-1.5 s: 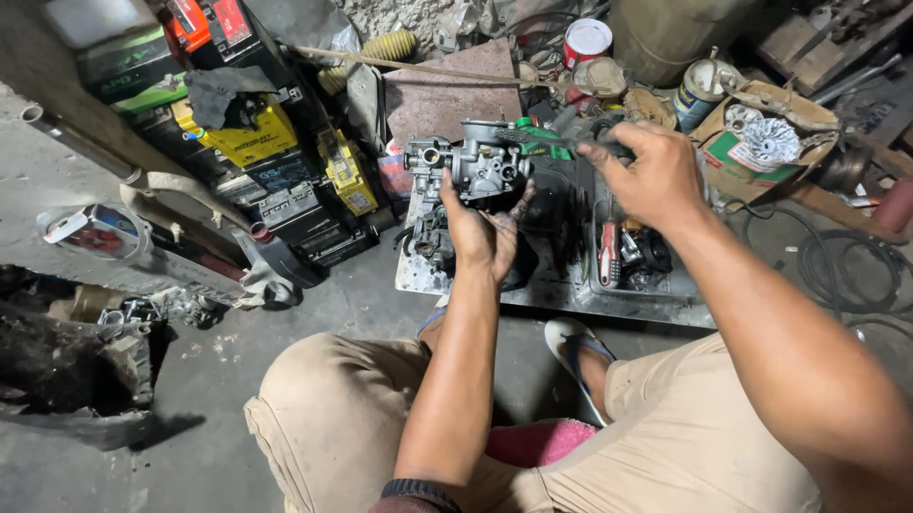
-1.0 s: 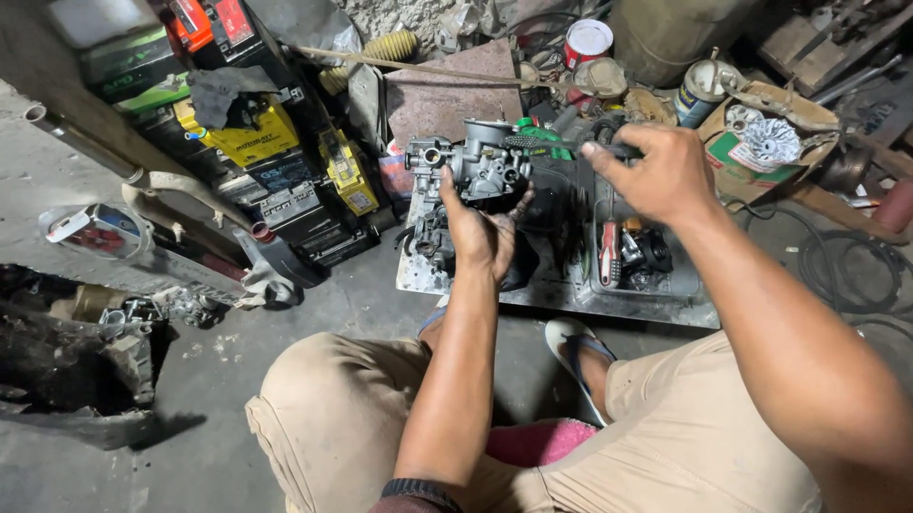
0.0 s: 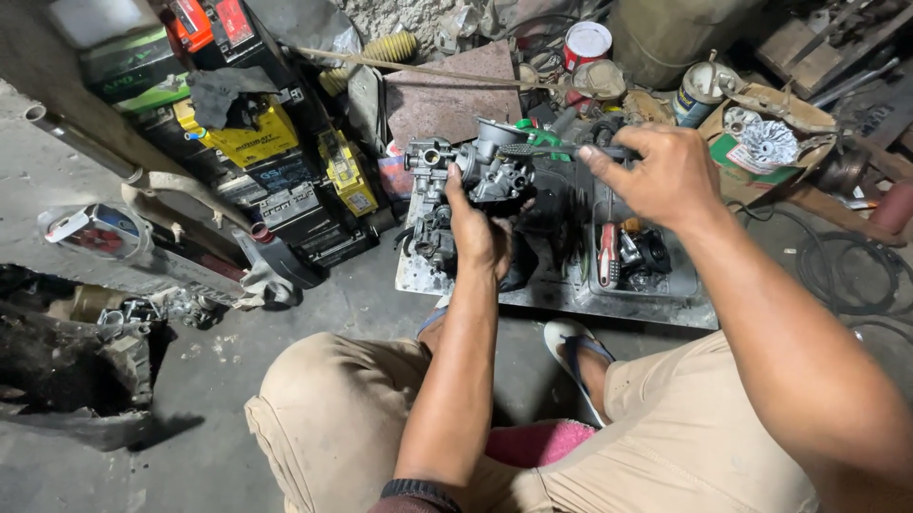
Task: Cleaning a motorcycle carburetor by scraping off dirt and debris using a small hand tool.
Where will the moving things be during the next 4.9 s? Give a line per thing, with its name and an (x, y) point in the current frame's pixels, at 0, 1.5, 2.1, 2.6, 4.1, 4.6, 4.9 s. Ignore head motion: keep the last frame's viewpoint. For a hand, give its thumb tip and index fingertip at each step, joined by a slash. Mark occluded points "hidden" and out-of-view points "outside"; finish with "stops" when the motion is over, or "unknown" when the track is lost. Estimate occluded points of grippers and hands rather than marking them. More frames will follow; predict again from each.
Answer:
small gray cleaning brush: (573, 151) (571, 154) (595, 152) (569, 169) (575, 157) (585, 151) (577, 158)
left hand: (445, 161)/(485, 155) (470, 157)/(487, 154) (467, 166)/(493, 160) (457, 165)/(470, 166) (445, 163)/(492, 166) (448, 161)/(494, 164) (452, 167)/(497, 172)
right hand: (590, 151)/(618, 162) (590, 152)/(614, 153) (617, 156)/(656, 132) (582, 167)/(625, 172) (606, 155)/(623, 160) (618, 150)/(635, 153) (595, 164)/(618, 159)

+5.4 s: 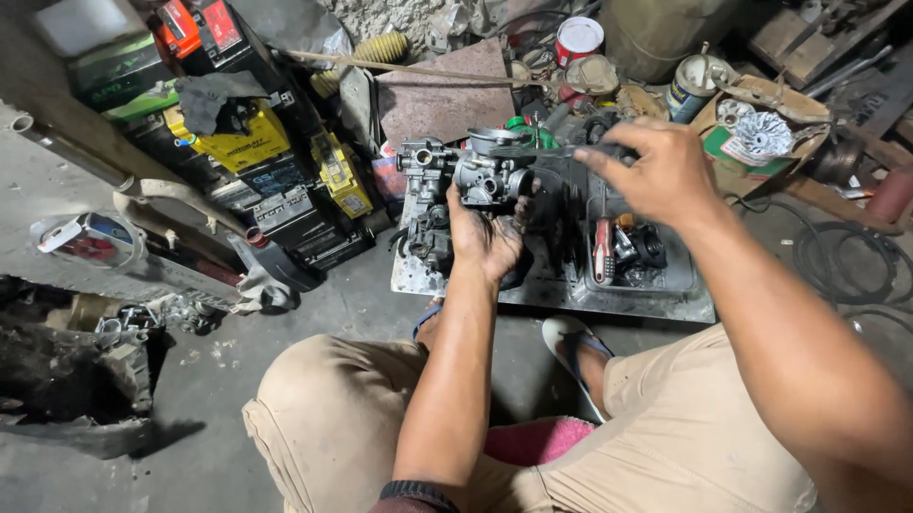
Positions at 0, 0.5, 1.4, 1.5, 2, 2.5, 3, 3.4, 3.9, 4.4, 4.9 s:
silver carburetor with round cap: (494, 172) (495, 170) (519, 162) (523, 165) (518, 164) (512, 152) (503, 154) (497, 161) (498, 167) (511, 178) (497, 168)
small gray cleaning brush: (566, 152) (572, 149) (594, 196) (590, 204) (585, 220) (589, 188) (586, 202) (602, 166) (575, 167) (568, 168) (579, 167)
left hand: (450, 164)/(500, 168) (457, 169)/(500, 170) (472, 143)/(503, 149) (475, 136)/(512, 142) (506, 134)/(497, 147) (487, 130)/(508, 140) (475, 121)/(495, 144) (461, 135)/(493, 149) (472, 150)/(502, 164) (483, 151)/(506, 163) (470, 155)/(502, 166)
right hand: (586, 154)/(604, 157) (589, 151)/(607, 149) (623, 210)/(615, 189) (616, 223)/(609, 203) (601, 234)/(599, 220) (598, 197)/(606, 197) (593, 212)/(596, 208) (610, 165)/(622, 179) (584, 171)/(600, 177) (572, 172)/(594, 182) (593, 169)/(606, 179)

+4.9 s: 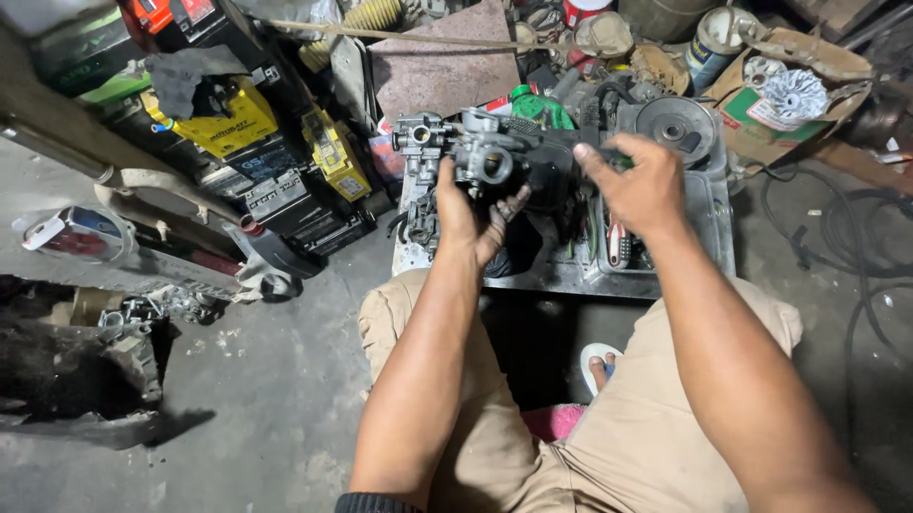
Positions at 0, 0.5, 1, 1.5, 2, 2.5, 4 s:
silver carburetor with round cap: (485, 154) (476, 156) (474, 155) (471, 159) (475, 166) (476, 164) (487, 172)
small gray cleaning brush: (573, 148) (576, 150) (572, 150) (567, 161) (563, 168) (569, 161) (560, 169)
left hand: (454, 142)/(490, 151) (441, 135)/(476, 146) (438, 137)/(473, 149) (437, 139)/(470, 148) (436, 134)/(470, 150) (440, 138)/(472, 152) (450, 128)/(480, 145)
right hand: (588, 150)/(603, 160) (596, 157)/(615, 171) (587, 156)/(603, 170) (580, 166)/(599, 177) (572, 172)/(587, 188) (578, 167)/(592, 194) (570, 176)/(582, 191)

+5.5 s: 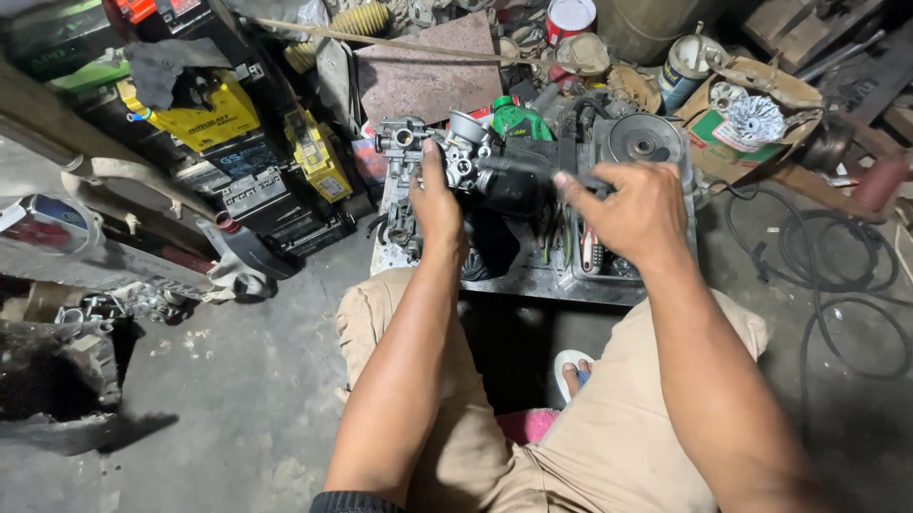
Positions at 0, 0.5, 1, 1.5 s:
small gray cleaning brush: (549, 174) (540, 196) (549, 187) (557, 159)
left hand: (435, 136)/(431, 157) (430, 134)/(426, 159) (409, 136)/(442, 154) (411, 156)/(450, 154)
right hand: (567, 178)/(593, 195) (561, 195)/(585, 207) (561, 198)/(569, 186) (577, 177)/(581, 164)

